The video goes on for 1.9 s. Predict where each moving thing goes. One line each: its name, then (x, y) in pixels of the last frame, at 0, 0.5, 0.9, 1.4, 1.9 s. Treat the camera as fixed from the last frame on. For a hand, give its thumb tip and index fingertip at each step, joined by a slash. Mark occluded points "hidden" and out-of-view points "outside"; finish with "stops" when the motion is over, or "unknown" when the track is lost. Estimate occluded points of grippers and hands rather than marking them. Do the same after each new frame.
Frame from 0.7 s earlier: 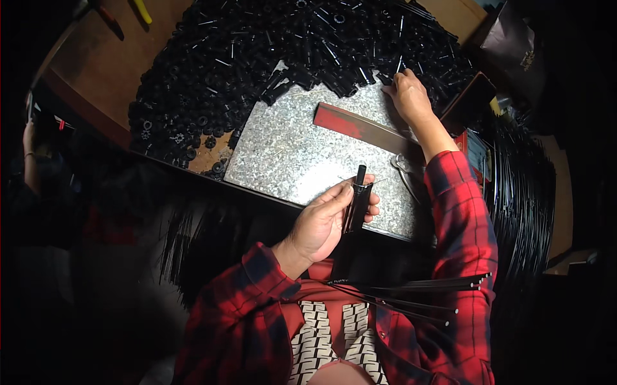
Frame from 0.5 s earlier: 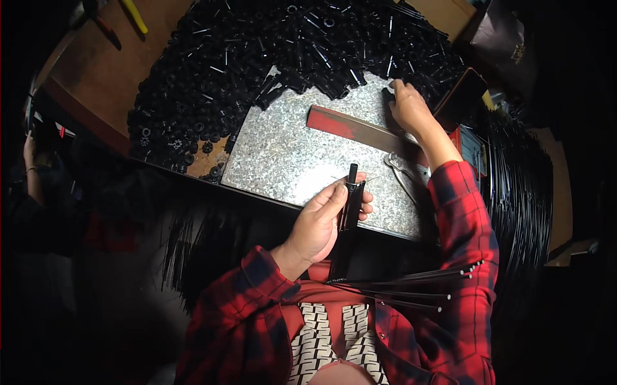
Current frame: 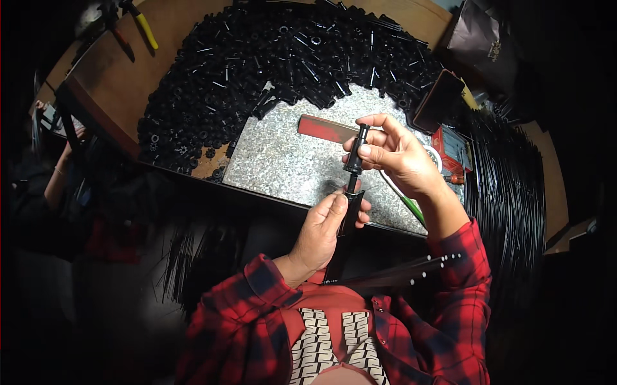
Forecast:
black plastic umbrella runner tube: (358, 149) (356, 162) (358, 166) (353, 169) (350, 171)
left hand: (340, 194)/(360, 184) (341, 200)/(364, 199) (344, 200)/(365, 202) stops
right hand: (365, 147)/(360, 121) (366, 162)/(358, 131) (351, 175)/(356, 139) (353, 177)/(354, 141) (351, 180)/(350, 149)

